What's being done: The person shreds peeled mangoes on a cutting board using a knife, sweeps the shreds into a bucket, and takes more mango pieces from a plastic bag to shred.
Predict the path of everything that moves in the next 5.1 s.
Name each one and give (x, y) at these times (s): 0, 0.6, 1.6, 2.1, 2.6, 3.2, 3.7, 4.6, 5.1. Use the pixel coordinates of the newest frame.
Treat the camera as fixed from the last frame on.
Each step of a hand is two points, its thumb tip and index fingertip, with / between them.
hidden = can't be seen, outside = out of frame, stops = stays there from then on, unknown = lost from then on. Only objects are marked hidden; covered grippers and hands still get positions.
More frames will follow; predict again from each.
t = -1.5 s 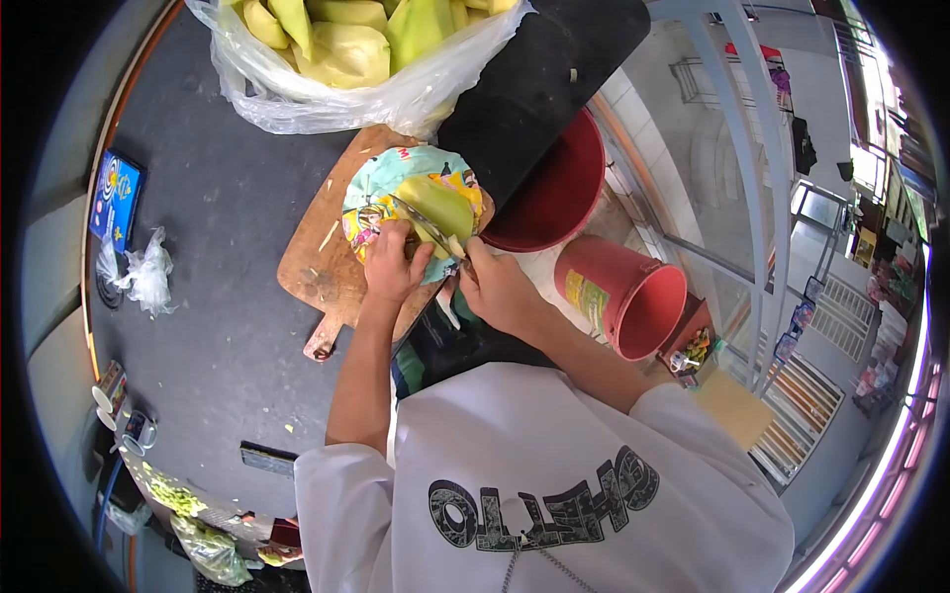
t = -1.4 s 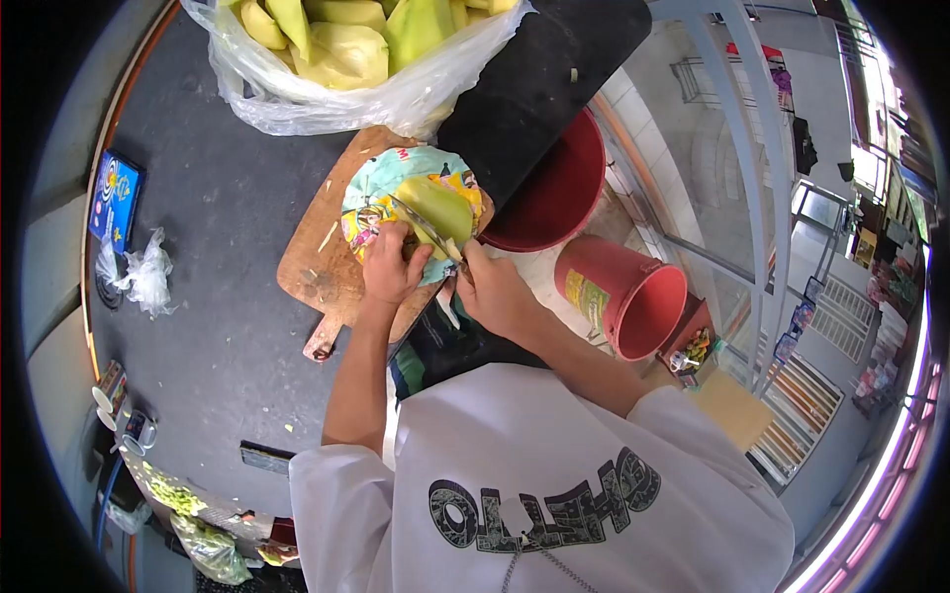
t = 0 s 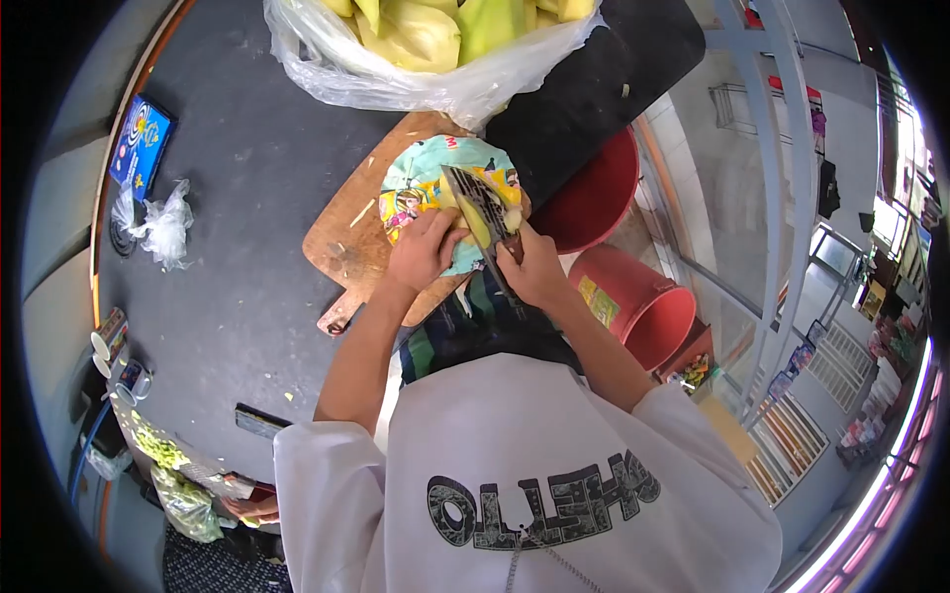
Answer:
kitchen knife: (481, 213) (488, 222) (488, 230) (541, 227) (556, 233) (574, 234) (560, 232) (476, 206) (464, 211)
pale yellow-green mango piece: (475, 216) (478, 216) (482, 201) (476, 207) (480, 205) (484, 201) (470, 220) (461, 216) (452, 215)
left hand: (461, 233)/(456, 214) (457, 230)/(453, 215) (461, 232)/(454, 223) (463, 247)/(442, 230) (472, 219)/(454, 206) (506, 230)/(506, 194) (487, 255)/(495, 217) (466, 254)/(469, 225) (460, 261)/(470, 231)
right hand: (498, 250)/(504, 236) (505, 257)/(506, 241) (509, 261)/(518, 257) (552, 263)/(564, 258) (566, 270)/(577, 265) (583, 267)/(595, 264) (569, 270)/(579, 265) (511, 245)/(514, 232) (495, 265)/(510, 237)

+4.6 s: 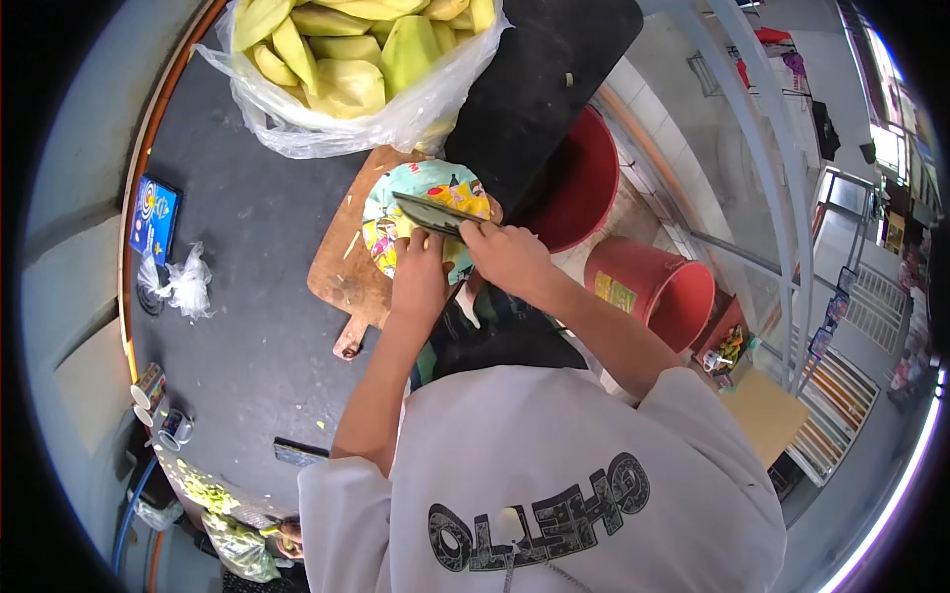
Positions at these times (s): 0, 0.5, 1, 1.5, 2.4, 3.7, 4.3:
kitchen knife: (439, 218) (433, 225) (432, 229) (433, 230) (433, 231) (430, 238) (425, 244)
right hand: (479, 246)/(479, 233) (472, 267)/(479, 239) (467, 263)/(469, 242) (468, 262)/(474, 239) (471, 260)/(471, 243) (469, 270)/(472, 251) (470, 270)/(471, 249)

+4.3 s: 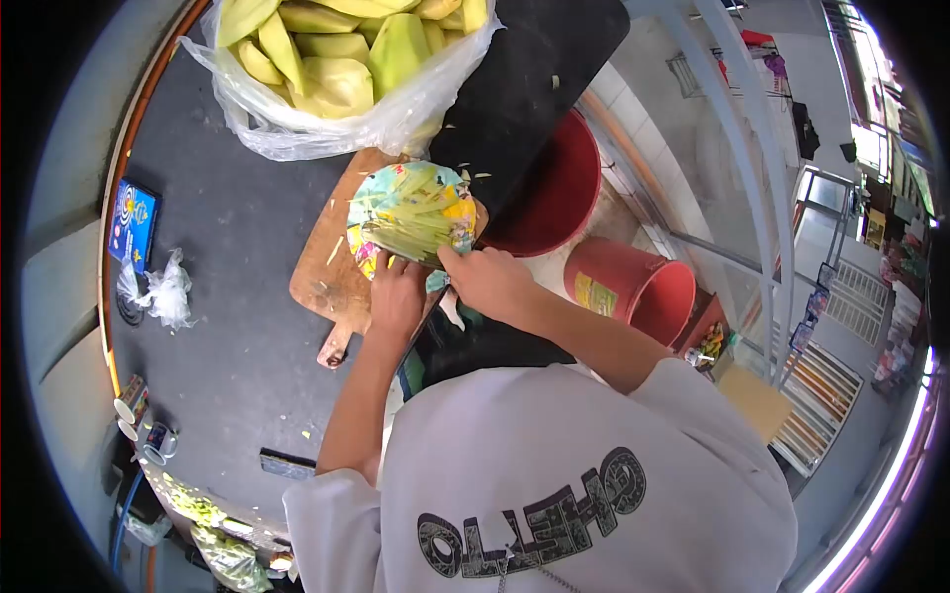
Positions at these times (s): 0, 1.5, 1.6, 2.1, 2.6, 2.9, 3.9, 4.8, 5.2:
kitchen knife: (411, 249) (415, 245) (417, 248) (421, 252) (419, 257) (413, 251) (419, 260) (419, 259) (422, 267)
right hand: (458, 275)/(459, 253) (454, 279)/(457, 259) (460, 282)/(463, 263) (458, 289)/(459, 263) (457, 287)/(462, 267) (456, 276)/(452, 262) (461, 287)/(463, 271) (456, 292)/(461, 276) (459, 295)/(463, 277)

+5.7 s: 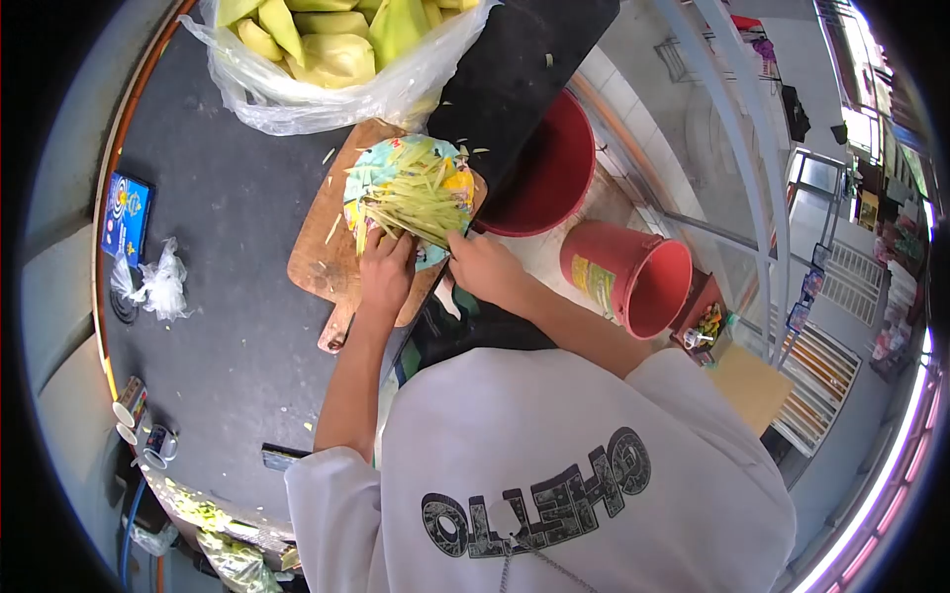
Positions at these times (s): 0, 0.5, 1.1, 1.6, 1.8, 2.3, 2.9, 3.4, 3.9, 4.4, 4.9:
kitchen knife: (422, 233) (423, 239) (420, 239) (421, 241) (420, 242) (416, 247) (414, 244) (441, 223) (496, 205) (539, 200) (558, 193)
left hand: (410, 245)/(413, 233) (406, 255)/(410, 241) (404, 253)/(407, 238) (403, 255)/(406, 243) (398, 253)/(402, 241) (400, 253)/(402, 238) (397, 243)/(397, 235) (402, 254)/(403, 251) (350, 223)/(340, 224) (377, 214)/(378, 216) (406, 199)/(385, 180)
right hand: (456, 269)/(462, 251) (461, 269)/(467, 255) (453, 266)/(457, 250) (449, 273)/(455, 256) (450, 274)/(457, 258) (451, 280)/(456, 260) (444, 268)/(448, 249) (465, 255)/(472, 243) (508, 239)/(518, 233) (544, 233)/(554, 232) (561, 225)/(573, 227)

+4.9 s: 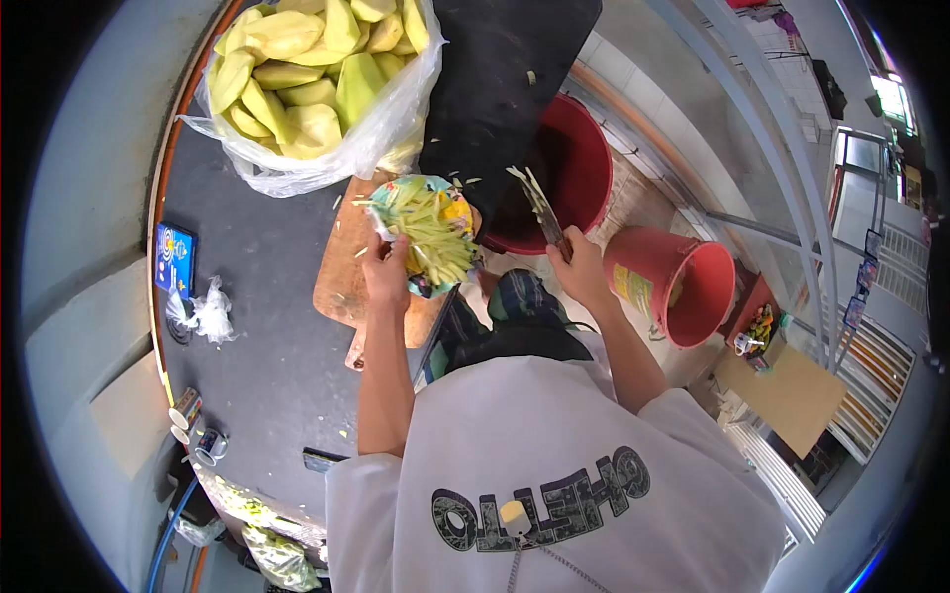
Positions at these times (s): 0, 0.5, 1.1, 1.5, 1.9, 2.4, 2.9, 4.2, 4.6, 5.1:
kitchen knife: (545, 215) (603, 185) (600, 172) (565, 193) (509, 199) (552, 175) (563, 199) (525, 247) (488, 254) (486, 250)
round colorful patterned cloth: (422, 234) (522, 173) (532, 147) (420, 220) (412, 228) stops
pale yellow-green mango piece: (426, 234) (546, 175) hidden hidden hidden hidden hidden hidden hidden hidden
large green peeled mango piece: (358, 90) (358, 90) (358, 90) (358, 90) (358, 90) (358, 90) (358, 90) (357, 71) (371, 65) (329, 72)
left hand: (403, 235)/(386, 219) (528, 167)/(532, 161) (529, 162)/(532, 154) (383, 229)/(401, 207) (369, 293)/(375, 284) (362, 289)/(373, 283) (512, 263)/(548, 233) (375, 88)/(339, 85) (389, 86)/(342, 70) (321, 67)/(304, 50)
right hand: (550, 247)/(564, 247) (600, 218)/(611, 222) (597, 190)/(605, 197) (569, 220)/(580, 220) (527, 220)/(535, 224) (562, 172)/(558, 183) (567, 244)/(575, 223) (537, 289)/(544, 266) (504, 298)/(513, 272) (500, 287)/(504, 261)

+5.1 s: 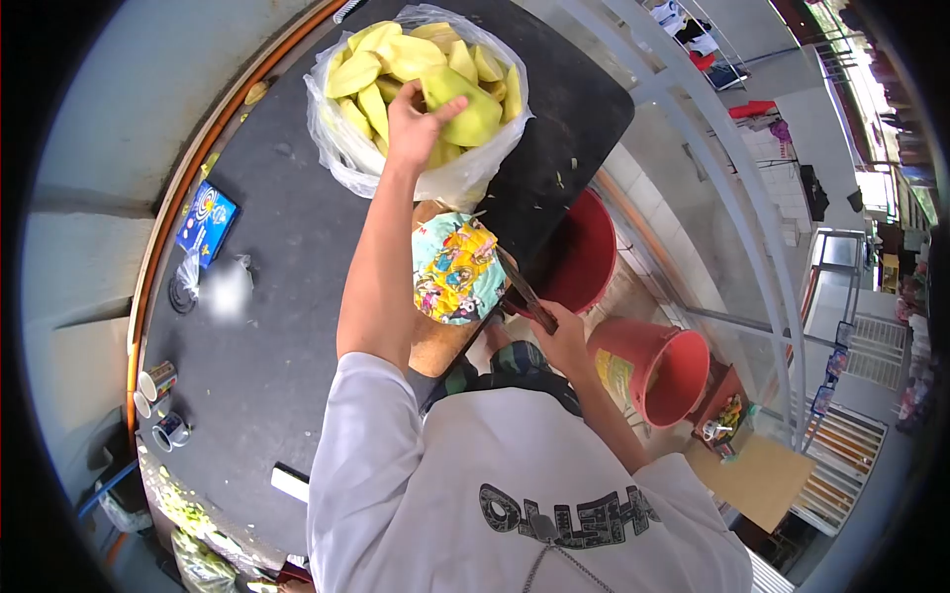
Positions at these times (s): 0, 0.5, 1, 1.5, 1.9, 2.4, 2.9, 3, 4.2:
kitchen knife: (527, 292) (521, 299) (507, 303) (497, 298) (493, 296) (492, 290) (482, 280) (481, 280) (494, 276)
large green peeled mango piece: (460, 107) (443, 262) (449, 279) stops
left hand: (465, 99)/(445, 81) (419, 238)/(454, 227) (460, 279)/(420, 259) (470, 290)/(444, 257) (468, 291)/(445, 267) (467, 299)/(443, 265) (465, 300)/(441, 254) (465, 300)/(441, 251) (469, 301)/(440, 260)
right hand: (534, 324)/(540, 304) (529, 320)/(532, 296) (510, 323)/(515, 296) (504, 321)/(508, 304) (505, 322)/(508, 307) (503, 320)/(508, 301) (496, 322)/(503, 301) (498, 321)/(504, 300) (505, 315)/(513, 297)

